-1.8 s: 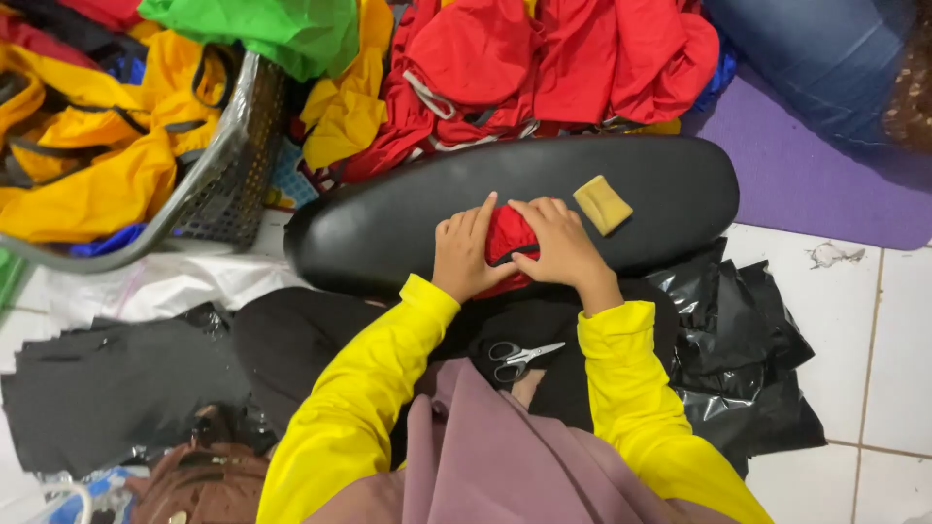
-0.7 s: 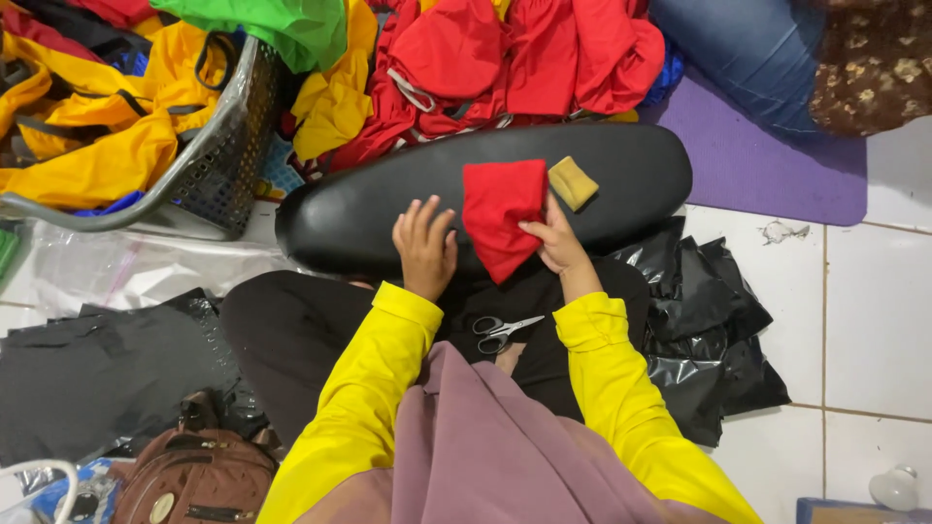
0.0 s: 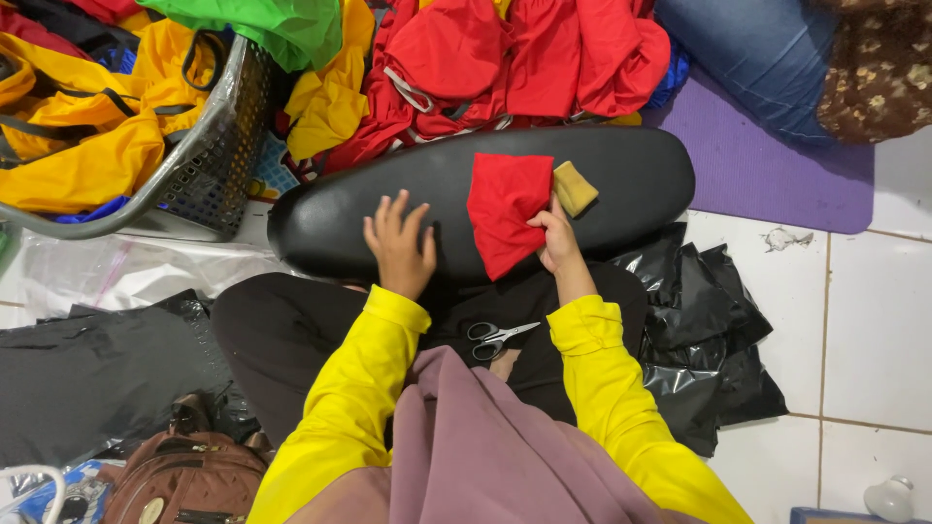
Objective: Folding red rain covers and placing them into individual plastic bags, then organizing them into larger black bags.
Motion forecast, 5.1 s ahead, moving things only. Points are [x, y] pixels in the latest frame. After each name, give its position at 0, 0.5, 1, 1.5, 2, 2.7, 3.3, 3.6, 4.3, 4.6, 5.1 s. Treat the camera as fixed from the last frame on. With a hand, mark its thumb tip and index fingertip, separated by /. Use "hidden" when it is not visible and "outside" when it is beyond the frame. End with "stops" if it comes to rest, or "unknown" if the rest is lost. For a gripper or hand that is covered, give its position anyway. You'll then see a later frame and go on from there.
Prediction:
folded red rain cover: [508, 208] [507, 209] [508, 209] [513, 211] [514, 210] [508, 210] [510, 209] [510, 207] [513, 208] [518, 209] [530, 206]
clear plastic bag: hidden hidden hidden hidden hidden [149, 273] [140, 270] [131, 263] [423, 188] [408, 202] [417, 196]
left hand: [428, 232]/[426, 209] [155, 322]/[112, 320] [205, 355]/[173, 353] [215, 301]/[184, 277] [199, 256]/[161, 251] [165, 266]/[160, 270] [120, 273]/[122, 277] [63, 291]/[90, 290] [468, 176]/[459, 152] [452, 204]/[448, 167] [431, 243]/[449, 201]
right hand: [527, 222]/[541, 178] [533, 222]/[538, 179] [529, 223]/[535, 180] [533, 223]/[539, 181] [537, 222]/[543, 181] [532, 222]/[538, 182] [536, 221]/[535, 182] [537, 220]/[535, 186] [532, 220]/[538, 181] [539, 220]/[542, 184] [551, 214]/[549, 186]

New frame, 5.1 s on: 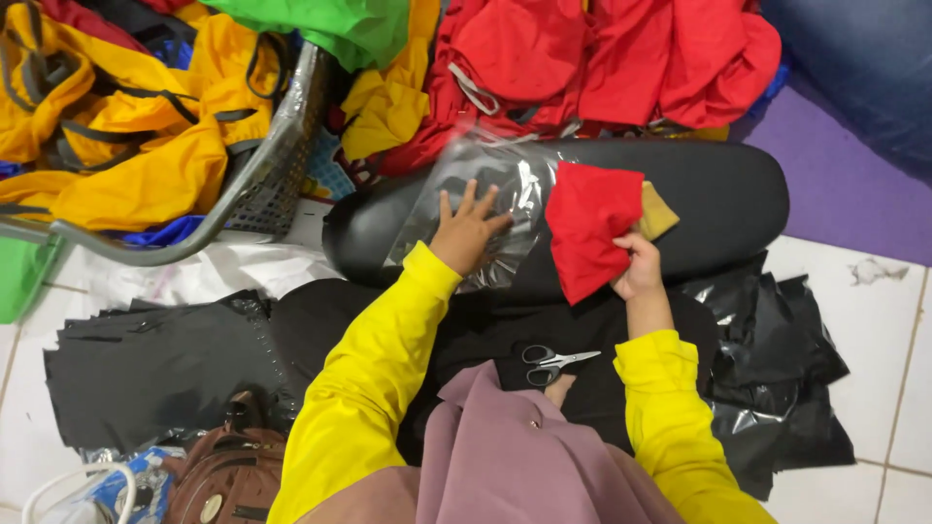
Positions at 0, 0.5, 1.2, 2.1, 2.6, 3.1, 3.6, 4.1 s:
folded red rain cover: [593, 224] [630, 206] [603, 218] [613, 229] [566, 274] [573, 286] [683, 230] [625, 200]
clear plastic bag: [475, 211] [468, 199] [453, 208] [467, 218] [475, 206] [481, 240] [526, 225] [505, 182]
left hand: [486, 261]/[509, 218] [541, 254]/[536, 233] [534, 212]/[526, 204] [487, 306]/[543, 239] [514, 270]/[523, 250] [541, 314]/[532, 266] [432, 224]/[431, 224] [544, 276]/[545, 238]
right hand: [617, 237]/[615, 203] [654, 232]/[646, 198] [635, 228]/[635, 186] [631, 237]/[624, 199] [595, 269]/[573, 237] [613, 279]/[587, 253] [647, 251]/[645, 223] [643, 214]/[655, 184]

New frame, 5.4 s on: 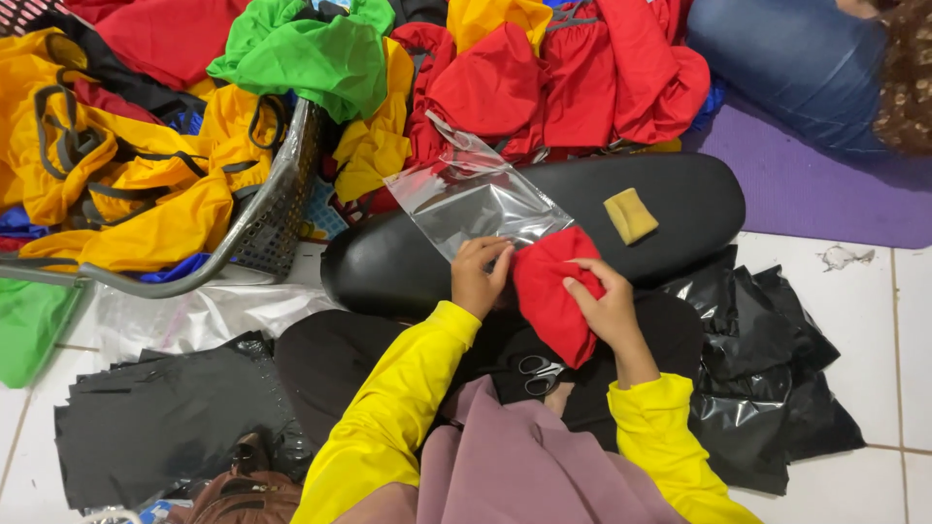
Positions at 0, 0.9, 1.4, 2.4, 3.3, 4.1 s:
folded red rain cover: [556, 288] [526, 268] [523, 257] [507, 232] [485, 236] [475, 225]
clear plastic bag: [478, 201] [480, 214] [495, 217] [493, 223] [478, 244] [473, 240]
left hand: [511, 249]/[512, 246] [535, 269]/[539, 263] [513, 247]/[505, 251] [502, 274]/[485, 283] [481, 309]/[449, 300] [487, 340]/[476, 334]
right hand: [565, 281]/[570, 262] [546, 262]/[554, 252] [548, 268]/[552, 241] [541, 282]/[527, 270] [510, 308]/[482, 290] [501, 297]/[477, 268]

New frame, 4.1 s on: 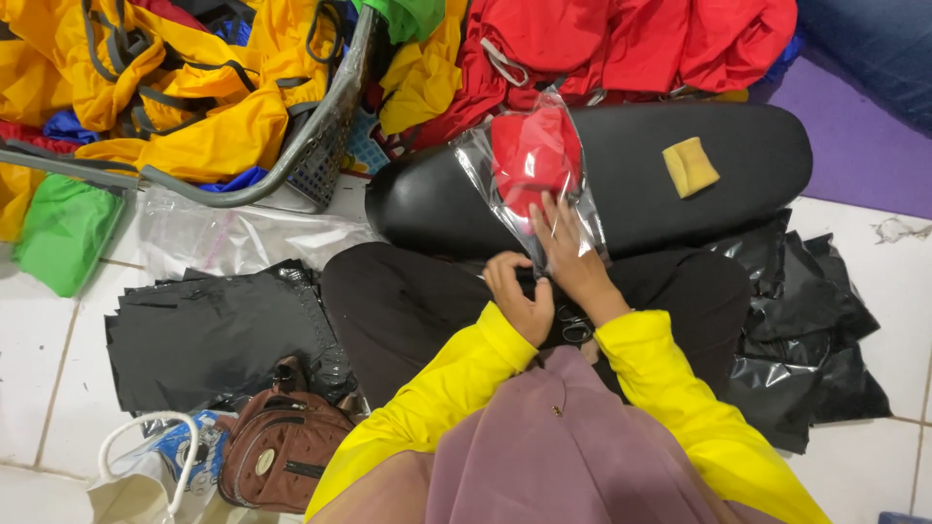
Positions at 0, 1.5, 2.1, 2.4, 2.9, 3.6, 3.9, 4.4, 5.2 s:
folded red rain cover: [536, 159] [551, 173] [559, 174] [544, 181] [541, 174] [546, 163] [545, 164] [534, 155] [540, 155]
clear plastic bag: [532, 175] [550, 196] [558, 194] [542, 181] [540, 173] [542, 164] [542, 163] [531, 155] [535, 156]
left hand: [540, 277]/[531, 270] [524, 233]/[524, 232] [528, 223]/[518, 224] [495, 201]/[498, 207] [486, 192]/[483, 193] [566, 195]/[571, 157] [561, 196]/[566, 162] [537, 181]/[535, 142] [534, 184]/[530, 147]
right hand: [550, 239]/[530, 206] [606, 239]/[597, 209] [599, 240]/[596, 217] [584, 201]/[583, 200] [607, 181]/[593, 185] [594, 163]/[589, 174] [572, 174]/[577, 140] [541, 177]/[543, 139] [540, 179]/[541, 144]

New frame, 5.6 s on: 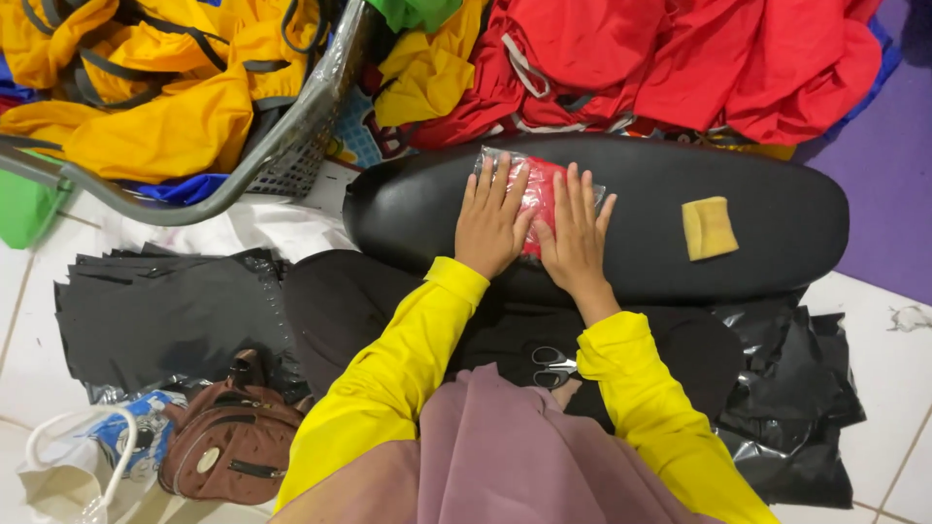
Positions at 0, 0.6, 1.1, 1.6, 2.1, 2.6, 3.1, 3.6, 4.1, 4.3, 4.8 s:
folded red rain cover: [537, 201] [546, 207] [567, 215] [577, 210] [562, 218] [556, 227] [561, 220] [563, 226] [569, 217] [568, 216] [567, 225]
clear plastic bag: [534, 201] [541, 207] [565, 207] [577, 202] [563, 206] [556, 216] [561, 211] [563, 214] [570, 214] [569, 211] [567, 225]
left hand: [534, 209]/[527, 166] [545, 213]/[535, 173] [574, 274]/[576, 223] [550, 259]/[572, 221] [539, 239]/[559, 219] [536, 238]/[550, 225] [545, 234]/[552, 218] [544, 232]/[545, 229] [559, 241]/[545, 187] [560, 232]/[541, 190] [551, 218]/[530, 205]
right hand: [536, 218]/[555, 175] [563, 208]/[584, 164] [598, 214]/[615, 214] [544, 233]/[559, 181] [551, 289]/[568, 208] [566, 281]/[577, 229] [575, 259]/[583, 223] [586, 257]/[585, 231] [593, 229]/[588, 219] [593, 221]/[589, 215] [610, 223]/[595, 211]

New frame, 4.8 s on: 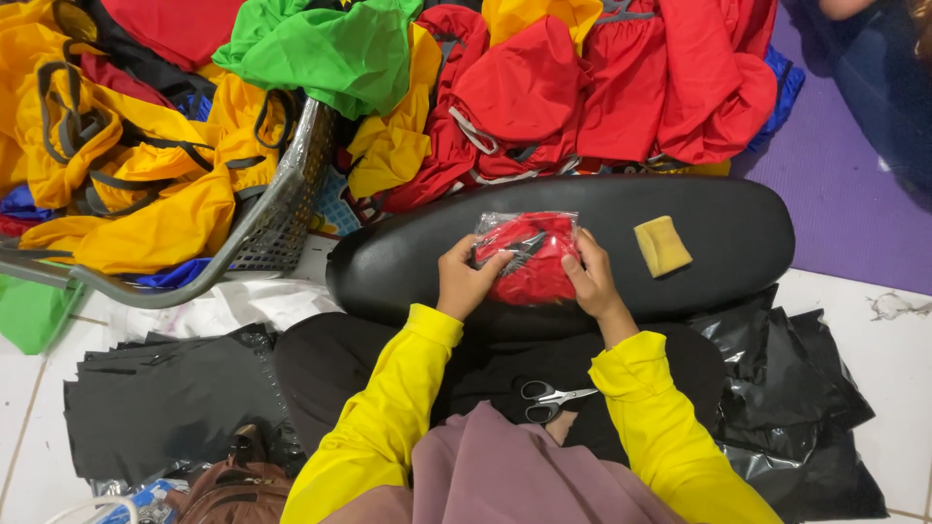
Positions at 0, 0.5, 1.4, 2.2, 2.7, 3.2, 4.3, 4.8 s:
folded red rain cover: [529, 258] [538, 254] [526, 256] [528, 259] [536, 250] [545, 253] [648, 205] [556, 243]
clear plastic bag: [529, 258] [538, 258] [526, 259] [528, 262] [533, 255] [542, 261] [644, 211] [557, 248]
black plastic mailer bag: [173, 406] [173, 406] [173, 406] [204, 342] [416, 269] [425, 264] [482, 266] [474, 262]
left hand: [513, 253]/[494, 244] [515, 263]/[493, 219] [266, 366]/[219, 352] [194, 343]/[209, 353] [467, 272]/[480, 257] [467, 275]/[484, 255] [512, 294]/[505, 242] [435, 234]/[415, 200]
right hand: [564, 250]/[551, 241] [577, 230]/[578, 232] [529, 253]/[546, 218] [531, 255]/[551, 220] [530, 252]/[550, 216] [532, 256]/[600, 200] [662, 206]/[702, 188] [558, 246]/[600, 203]

